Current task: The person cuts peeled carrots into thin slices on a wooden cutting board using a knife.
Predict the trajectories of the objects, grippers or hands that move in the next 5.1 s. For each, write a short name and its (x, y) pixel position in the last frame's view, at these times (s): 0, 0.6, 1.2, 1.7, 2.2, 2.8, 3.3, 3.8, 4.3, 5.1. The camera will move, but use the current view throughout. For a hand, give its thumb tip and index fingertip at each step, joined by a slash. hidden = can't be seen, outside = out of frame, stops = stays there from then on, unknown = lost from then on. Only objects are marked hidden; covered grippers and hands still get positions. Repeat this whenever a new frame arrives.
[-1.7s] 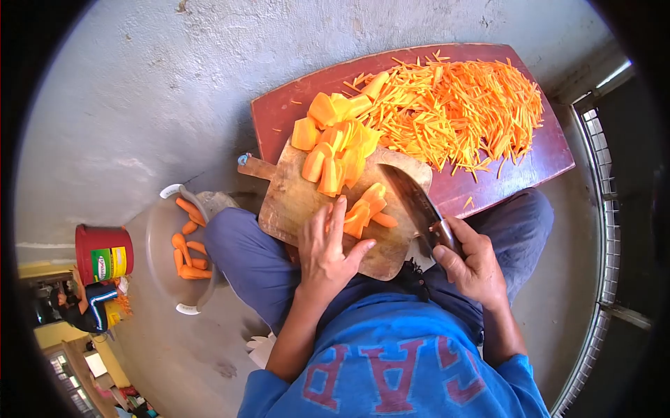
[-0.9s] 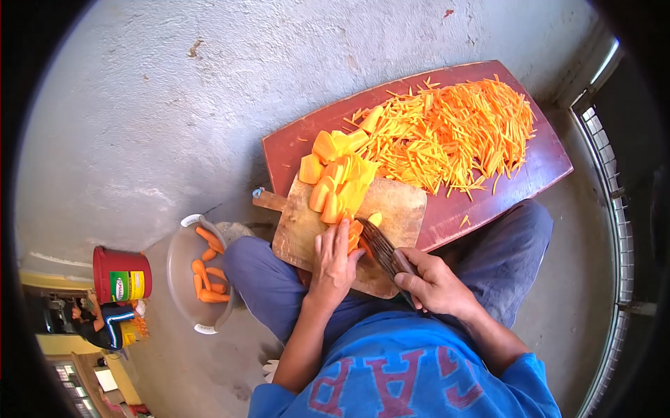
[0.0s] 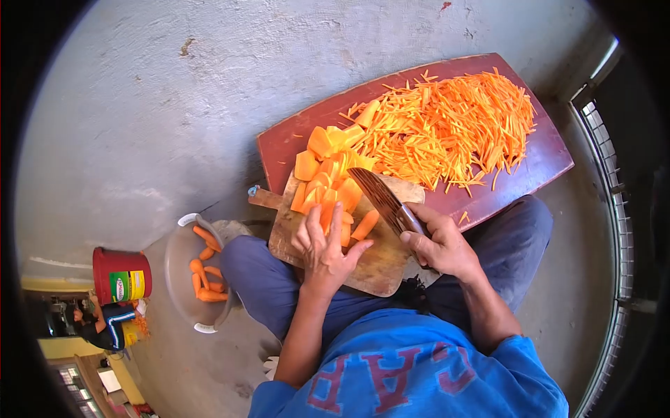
kitchen knife with dark handle: (389, 207) (394, 204) (397, 198) (397, 195) (396, 198) (395, 198) (396, 198) (392, 206) (359, 205) (319, 201)
tapered peeled carrot chunk: hidden hidden hidden hidden hidden (314, 144) (315, 124) (371, 234) (325, 245) (332, 249)
pile of flat carrot slices: (335, 176) (341, 172) (332, 176) (332, 169) (335, 172) (323, 176) (323, 176) (323, 176) (323, 176) (339, 162)
left hand: (364, 241)/(337, 202) (362, 213)/(333, 174) (340, 145)/(329, 131) (338, 163)/(328, 146) (331, 136)/(329, 121) (323, 146)/(322, 132) (312, 125)/(301, 108) (377, 249)/(366, 230) (322, 262)/(306, 243) (342, 259)/(322, 239)
right hand: (402, 238)/(396, 211) (404, 234)/(398, 208) (409, 232)/(404, 205) (408, 231)/(403, 209) (406, 233)/(404, 203) (406, 233)/(403, 203) (408, 233)/(405, 209) (405, 240)/(398, 215) (378, 238)/(367, 213) (331, 219)/(323, 202)

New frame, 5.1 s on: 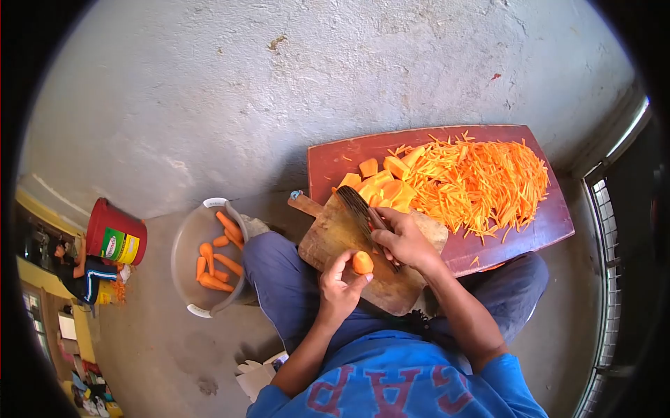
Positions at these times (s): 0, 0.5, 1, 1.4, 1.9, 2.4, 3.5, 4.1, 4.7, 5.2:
kitchen knife with dark handle: (366, 216) (406, 277) (402, 272) (404, 292) (405, 287) (405, 295) (397, 283) (399, 269) (396, 278) (393, 285)
tapered peeled carrot chunk: (362, 262) (384, 269) (376, 266) (379, 273) (375, 264) (376, 262) (376, 261) (376, 261) stops
left hand: (368, 274)/(355, 252) (374, 278)/(382, 256) (376, 275)/(372, 253) (378, 288)/(378, 271) (374, 272)/(375, 258) (366, 277)/(375, 263) (368, 280)/(379, 268) (375, 275)/(378, 262) (373, 270)/(373, 255) (364, 271)/(371, 259)
right hand: (374, 234)/(368, 219) (417, 311)/(414, 284) (416, 302)/(412, 281) (415, 325)/(416, 292) (418, 329)/(420, 291) (426, 339)/(423, 301) (418, 319)/(414, 287) (416, 301)/(413, 274) (421, 315)/(415, 284) (418, 324)/(412, 290)

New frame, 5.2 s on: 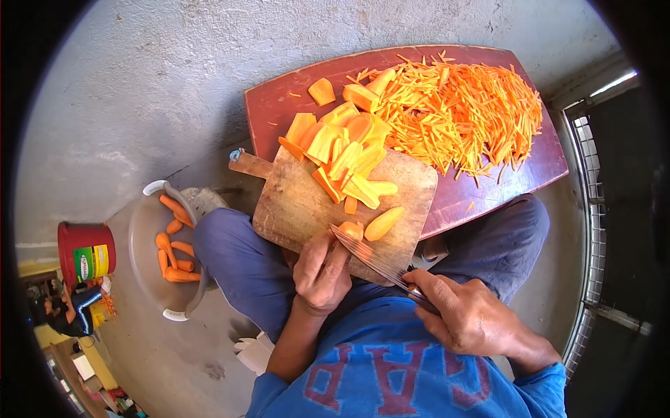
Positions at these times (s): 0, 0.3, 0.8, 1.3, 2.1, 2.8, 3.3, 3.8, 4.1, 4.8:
kitchen knife with dark handle: (383, 269) (373, 266) (381, 273) (358, 240) (390, 238) (377, 250) (376, 264) (375, 266) (370, 267) (372, 252)
tapered peeled carrot chunk: (347, 235) (345, 235) (348, 238) (346, 237) (343, 237) (327, 230) (331, 245) (328, 240) stops
left hand: (340, 246)/(347, 234) (338, 246)/(340, 234) (347, 253)/(348, 242) (356, 262)/(367, 254) (340, 245)/(328, 232) (319, 239)/(303, 219) (323, 238)/(310, 222) (331, 248)/(314, 228) (344, 253)/(323, 226) (350, 258)/(332, 227)
right hand: (422, 315)/(410, 275) (411, 311)/(401, 270) (420, 320)/(409, 282) (392, 282)/(383, 248) (415, 277)/(408, 249) (398, 286)/(393, 254) (397, 301)/(390, 267) (394, 303)/(389, 270) (387, 298)/(383, 263) (389, 286)/(385, 257)

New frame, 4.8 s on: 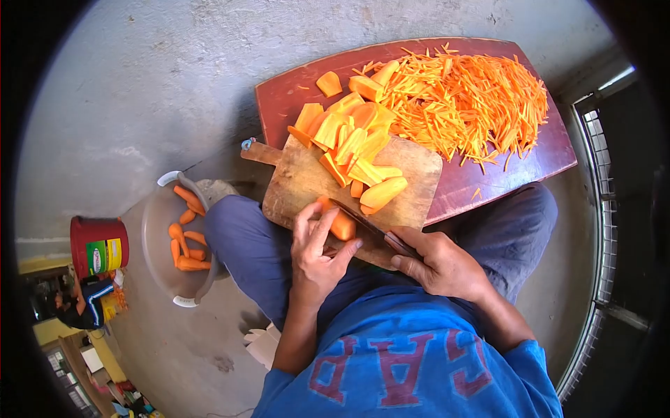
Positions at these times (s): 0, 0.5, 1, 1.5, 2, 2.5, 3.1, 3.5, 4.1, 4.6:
kitchen knife with dark handle: (375, 231) (375, 226) (386, 240) (385, 230) (363, 236) (372, 247) (362, 236) (356, 230) (381, 238) (370, 243)
left hand: (355, 241)/(337, 209) (355, 241)/(336, 206) (341, 227)/(321, 211) (346, 225)/(329, 207) (331, 219)/(326, 215) (328, 222)/(326, 213) (334, 214)/(325, 210) stops
right hand: (392, 265)/(389, 237) (394, 260)/(389, 234) (407, 277)/(402, 246) (405, 273)/(398, 242) (387, 270)/(381, 235) (401, 296)/(393, 254) (391, 278)/(383, 242) (384, 271)/(374, 231) (396, 265)/(387, 230) (395, 281)/(387, 242)

